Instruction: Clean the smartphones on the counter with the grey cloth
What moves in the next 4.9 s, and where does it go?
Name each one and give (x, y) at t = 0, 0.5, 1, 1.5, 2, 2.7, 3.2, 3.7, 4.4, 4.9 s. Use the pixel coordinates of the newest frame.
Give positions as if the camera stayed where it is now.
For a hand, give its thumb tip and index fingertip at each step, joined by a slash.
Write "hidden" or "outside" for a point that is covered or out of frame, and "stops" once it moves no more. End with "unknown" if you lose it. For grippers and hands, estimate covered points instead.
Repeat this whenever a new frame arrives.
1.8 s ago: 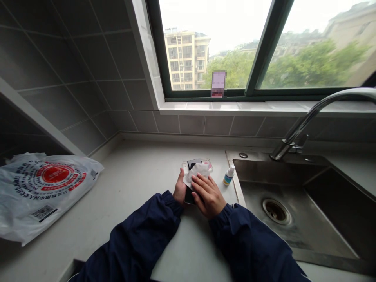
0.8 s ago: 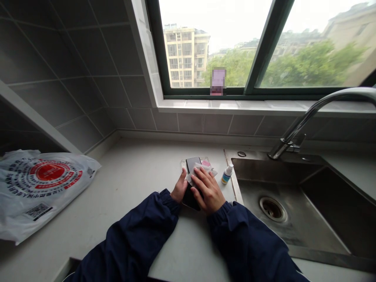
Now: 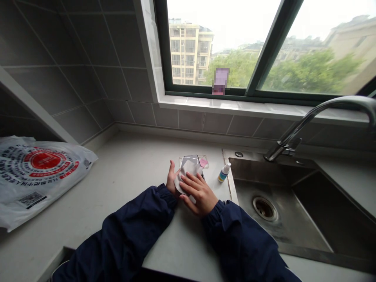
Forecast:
light grey cloth: (188, 175) (189, 179) (186, 178) (191, 173) (188, 184) (193, 173) (193, 173) (185, 185) (188, 176) (193, 172)
white-edged smartphone: (187, 178) (188, 173) (191, 175) (189, 186) (192, 178) (190, 189) (190, 190) (187, 173) (191, 175) (190, 189)
left hand: (173, 161)/(196, 163) (173, 161)/(197, 163) (179, 163)/(198, 170) (181, 165)/(197, 163) (180, 162)/(199, 166) (183, 163)/(201, 161) (181, 165)/(199, 163) (172, 163)/(198, 170) (175, 164)/(198, 166) (183, 167)/(200, 164)
right hand: (183, 196)/(179, 184) (190, 192)/(182, 186) (186, 194)/(182, 180) (191, 186)/(192, 168) (191, 191)/(184, 186) (195, 182)/(196, 167) (193, 186)/(190, 172) (184, 202)/(177, 193) (186, 195)/(182, 179) (191, 186)/(193, 168)

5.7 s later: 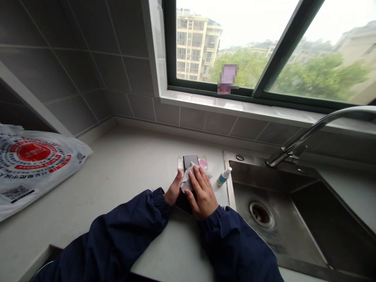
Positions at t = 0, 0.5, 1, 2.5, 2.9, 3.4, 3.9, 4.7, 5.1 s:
light grey cloth: (192, 175) (191, 176) (184, 181) (192, 176) (185, 187) (178, 185) (190, 177) (194, 174) (189, 174)
white-edged smartphone: (187, 193) (187, 193) (187, 178) (185, 183) (182, 178) (184, 176) (186, 189) (188, 191) (187, 185)
left hand: (181, 168)/(198, 165) (181, 168)/(198, 165) (172, 165)/(194, 165) (172, 164)/(193, 163) (170, 163)/(191, 164) (172, 164)/(194, 168) (180, 168)/(197, 165) (182, 169)/(200, 167) (178, 166)/(196, 168)
right hand: (188, 190)/(190, 171) (188, 190)/(189, 171) (183, 200)/(179, 187) (198, 185)/(195, 172) (191, 194)/(184, 189) (179, 203)/(175, 188) (189, 189)/(190, 171) (193, 186)/(197, 169) (185, 195)/(184, 179)

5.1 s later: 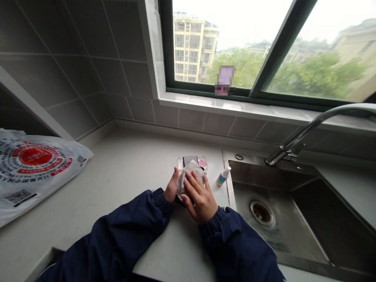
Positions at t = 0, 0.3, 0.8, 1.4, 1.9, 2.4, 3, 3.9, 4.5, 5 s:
light grey cloth: (189, 175) (185, 181) (185, 182) (187, 177) (193, 176) (195, 175) (193, 176) (181, 185) (186, 184) (191, 175)
white-edged smartphone: (187, 186) (188, 178) (188, 178) (189, 181) (187, 191) (187, 192) (187, 191) (185, 176) (183, 177) (186, 190)
left hand: (178, 167)/(196, 168) (174, 164)/(196, 167) (173, 165)/(199, 174) (176, 165)/(198, 171) (182, 168)/(199, 165) (185, 171)/(199, 166) (182, 168)/(199, 165) (171, 164)/(195, 172) (172, 162)/(194, 165) (180, 167)/(199, 165)
right hand: (185, 195)/(183, 179) (184, 199)/(179, 192) (182, 202)/(176, 190) (183, 196)/(180, 181) (188, 190)/(193, 171) (191, 187)/(198, 168) (188, 190)/(193, 170) (176, 207)/(171, 195) (187, 195)/(181, 189) (188, 190)/(192, 171)

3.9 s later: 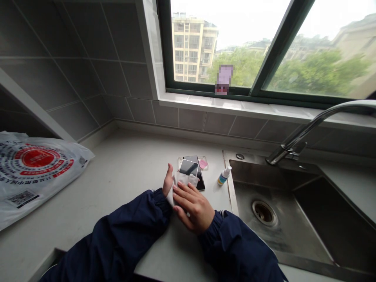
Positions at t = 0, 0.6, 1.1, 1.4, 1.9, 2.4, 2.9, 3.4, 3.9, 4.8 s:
light grey cloth: (181, 186) (186, 184) (191, 175) (190, 174) (186, 184) (187, 184) (188, 178) (193, 175) (191, 175) (194, 174)
white-edged smartphone: (186, 176) (183, 177) (186, 190) (188, 183) (187, 178) (182, 177) (185, 180) (187, 190) (185, 183) (187, 191)
left hand: (171, 164)/(195, 172) (172, 163)/(195, 165) (180, 167)/(199, 165) (178, 167)/(198, 171) (173, 165)/(196, 170) (169, 164)/(191, 165) (174, 164)/(192, 164) (181, 167)/(199, 166) (177, 164)/(197, 164) (182, 167)/(200, 167)
right hand: (177, 207)/(171, 195) (187, 195)/(181, 189) (188, 191)/(192, 171) (181, 199)/(180, 181) (177, 203)/(172, 195) (183, 199)/(177, 193) (188, 191)/(186, 178) (192, 187)/(196, 169) (193, 187)/(194, 172) (193, 186)/(196, 169)

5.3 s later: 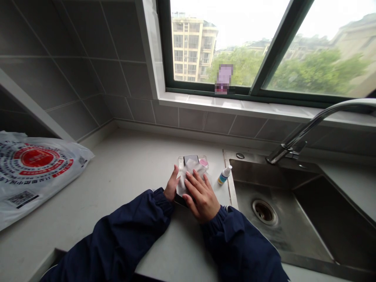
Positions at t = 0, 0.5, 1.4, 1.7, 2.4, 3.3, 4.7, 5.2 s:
right hand: (186, 195)/(184, 180) (182, 202)/(178, 187) (185, 194)/(187, 173) (187, 191)/(191, 171) (190, 188)/(194, 169) (190, 188)/(193, 169) unknown

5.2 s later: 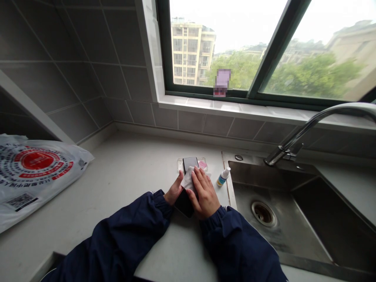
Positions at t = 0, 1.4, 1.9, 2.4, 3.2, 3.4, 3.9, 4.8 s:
light grey cloth: hidden (185, 185) (191, 175) (191, 175) (190, 177) (190, 179) (190, 179) (195, 176)
white-edged smartphone: (187, 194) hidden (186, 189) (187, 193) (188, 184) (189, 184) (189, 184) (186, 193)

